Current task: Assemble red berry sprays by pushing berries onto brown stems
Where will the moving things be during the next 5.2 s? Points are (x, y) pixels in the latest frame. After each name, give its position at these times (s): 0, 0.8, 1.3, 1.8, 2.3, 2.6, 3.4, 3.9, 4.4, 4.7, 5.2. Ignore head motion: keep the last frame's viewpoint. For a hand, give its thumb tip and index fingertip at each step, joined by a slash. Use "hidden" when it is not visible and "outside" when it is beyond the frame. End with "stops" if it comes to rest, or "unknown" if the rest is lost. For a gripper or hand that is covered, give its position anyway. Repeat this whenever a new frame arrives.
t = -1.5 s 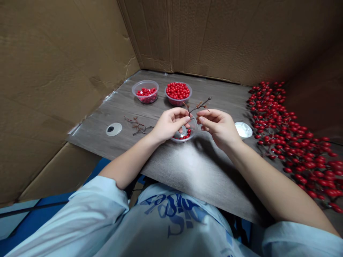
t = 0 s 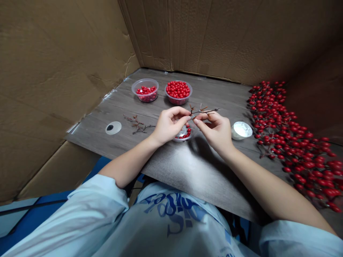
brown branched stem: (197, 112) (199, 111) (199, 110) (222, 113) (245, 122) (246, 124) (244, 126) (243, 127) (244, 126) (244, 125) (242, 118)
left hand: (192, 118)/(190, 116) (195, 118)/(190, 117) (194, 116)/(190, 117) (208, 115)/(207, 117) (237, 118)/(236, 119) (244, 118)/(244, 120) (243, 121)/(240, 123) (243, 123)/(241, 124) (247, 125)/(243, 125) (246, 120)/(242, 122) (236, 115)/(233, 115)
right hand: (194, 120)/(194, 121) (194, 119)/(197, 119) (199, 121)/(201, 108) (241, 117)/(238, 111) (257, 131)/(248, 128) (253, 133)/(244, 132) (255, 132)/(246, 131) (253, 129)/(246, 129) (251, 130)/(247, 131) (255, 131)/(249, 128) (255, 125)/(262, 122)

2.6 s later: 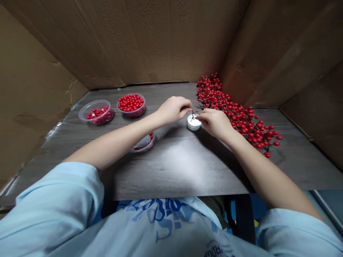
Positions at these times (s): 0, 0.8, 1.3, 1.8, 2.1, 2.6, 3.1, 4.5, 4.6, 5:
brown branched stem: (193, 114) (194, 116) (194, 117) (195, 116) (194, 115) (186, 110) (162, 119) (114, 125) (114, 125) (117, 123)
left hand: (189, 110)/(190, 111) (190, 112)/(191, 114) (192, 113)/(192, 115) (194, 114)/(194, 115) (192, 111)/(192, 113) (181, 110)/(180, 110) (165, 122)/(163, 115) (114, 116)/(118, 117) (115, 117)/(118, 117) (119, 117)/(120, 117)
right hand: (201, 120)/(196, 120) (204, 117)/(199, 119) (201, 116)/(198, 117) (201, 117)/(199, 119) (203, 117)/(199, 116) (197, 113)/(200, 109) (170, 118)/(173, 109) (133, 140)/(132, 139) (132, 140)/(132, 140) (136, 128)/(135, 129)

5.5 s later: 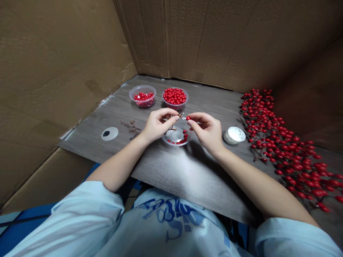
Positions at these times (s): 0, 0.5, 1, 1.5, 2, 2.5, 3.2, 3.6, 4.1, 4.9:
brown branched stem: (176, 119) (177, 119) (177, 120) (177, 120) (178, 121) (178, 121) (174, 117) (163, 111) (164, 112) (185, 127)
red berry: (188, 119) (188, 119) (187, 120) (187, 121) (187, 121) (187, 121) (185, 116) hidden hidden (194, 131)
left hand: (179, 118)/(178, 116) (180, 119)/(179, 117) (181, 119)/(179, 118) (181, 119)/(179, 118) (182, 120)/(180, 118) (183, 120)/(179, 119) (181, 115)/(176, 115) (166, 101)/(163, 102) (168, 103)/(165, 102) (188, 126)/(188, 127)
right hand: (188, 121)/(187, 118) (188, 122)/(188, 118) (187, 123)/(187, 120) (187, 123)/(187, 120) (186, 123)/(187, 120) (187, 123)/(187, 121) (188, 117)/(188, 113) (174, 136)/(171, 136) (173, 137)/(169, 139) (198, 126)/(197, 124)

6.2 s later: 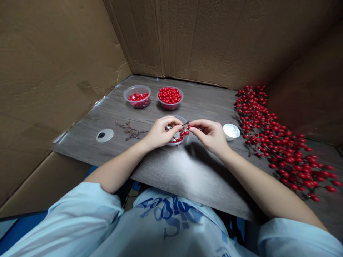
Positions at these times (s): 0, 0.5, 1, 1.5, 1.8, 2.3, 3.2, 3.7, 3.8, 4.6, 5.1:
brown branched stem: (181, 126) (181, 127) (181, 128) (171, 118) (165, 115) (168, 115) (173, 121) (173, 122) (173, 122) (175, 123) (183, 123)
red berry: (186, 133) (187, 133) (187, 133) (180, 117) (174, 109) (177, 111) (181, 116) (181, 117) (181, 117) (183, 119) (196, 126)
red berry: (189, 127) (189, 127) (188, 127) (178, 110) (170, 104) (174, 105) (183, 114) (183, 115) (183, 115) (184, 117) (195, 119)
red berry: hidden hidden hidden hidden hidden hidden (185, 122) (185, 123) (185, 123) (184, 123) (192, 125)
left hand: (182, 126)/(182, 128) (182, 127)/(183, 128) (182, 127)/(183, 129) (175, 115)/(173, 115) (170, 107)/(166, 109) (172, 112)/(170, 110) (175, 120)/(177, 119) (175, 121)/(177, 120) (176, 121)/(177, 120) (177, 122)/(178, 122) (187, 123)/(187, 123)
right hand: (189, 128)/(187, 127) (188, 128)/(187, 126) (187, 128)/(186, 127) (189, 117)/(187, 116) (181, 127)/(178, 125) (180, 125)/(178, 124) (186, 125)/(185, 123) (185, 125)/(184, 124) (185, 126)/(184, 124) (185, 125)/(184, 124) (200, 119)/(197, 117)

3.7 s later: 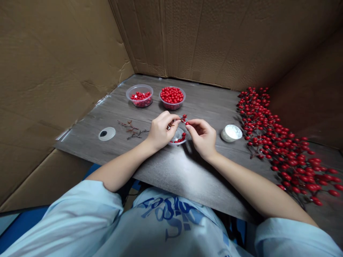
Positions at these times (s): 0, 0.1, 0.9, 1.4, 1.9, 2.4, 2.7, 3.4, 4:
brown branched stem: (176, 122) (176, 122) (177, 123) (186, 123) (226, 126) (238, 131) (237, 130) (233, 132) (233, 134)
red berry: (184, 117) (184, 117) (185, 119) (198, 127) (244, 134) (244, 142) (244, 139) (238, 139) (238, 139)
red berry: (185, 116) (186, 116) (187, 118) (197, 120) (242, 128) (251, 138) (249, 135) (242, 134) (241, 134)
red berry: (187, 124) (187, 124) (186, 123) (195, 125) (236, 133) hidden hidden hidden hidden
left hand: (178, 121)/(180, 120) (178, 121)/(180, 121) (180, 122)/(181, 122) (190, 124)/(190, 123) (220, 137)/(225, 122) (228, 127)/(228, 128) (232, 124)/(228, 128) (234, 130)/(230, 129) (235, 131)/(234, 131)
right hand: (188, 126)/(187, 124) (188, 126)/(187, 124) (187, 126)/(187, 124) (203, 119)/(200, 117) (241, 125)/(240, 128) (252, 132)/(251, 136) (248, 132)/(250, 130) (244, 131)/(242, 130) (243, 131)/(241, 130)

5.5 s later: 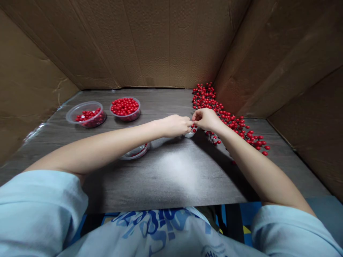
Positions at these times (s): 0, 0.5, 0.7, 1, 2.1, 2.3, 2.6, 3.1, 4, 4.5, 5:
brown branched stem: (190, 128) (188, 126) (187, 123) (181, 122) (136, 124) (126, 121) (120, 125) (127, 126) (133, 132) (136, 132) (136, 132)
red berry: (195, 131) (196, 128) (196, 125) (191, 125) (145, 123) (119, 117) (106, 117) (118, 119) (129, 122) (132, 129) (132, 130)
red berry: (196, 126) (196, 123) (197, 121) (193, 119) (149, 116) (125, 116) (124, 117) (123, 119) (133, 116) (139, 123) (139, 125)
red berry: hidden (195, 122) (195, 119) (191, 117) (140, 114) hidden hidden hidden (124, 116) (131, 120) (131, 121)
left hand: (186, 131)/(185, 132) (184, 125)/(185, 128) (182, 121)/(184, 124) (177, 127)/(178, 121) (140, 122)/(143, 123) (130, 119)/(128, 123) (122, 121)/(122, 124) (128, 122)/(127, 125) (135, 129)/(135, 130) (137, 132)/(138, 134) (136, 132)/(138, 134)
right hand: (197, 123)/(194, 122) (196, 122)/(194, 120) (194, 118)/(194, 116) (190, 114)/(192, 112) (161, 109)/(163, 112) (153, 124)/(154, 125) (142, 140)/(142, 138) (145, 145)/(145, 141) (143, 126)/(148, 125) (144, 131)/(147, 128) (144, 133)/(146, 130)

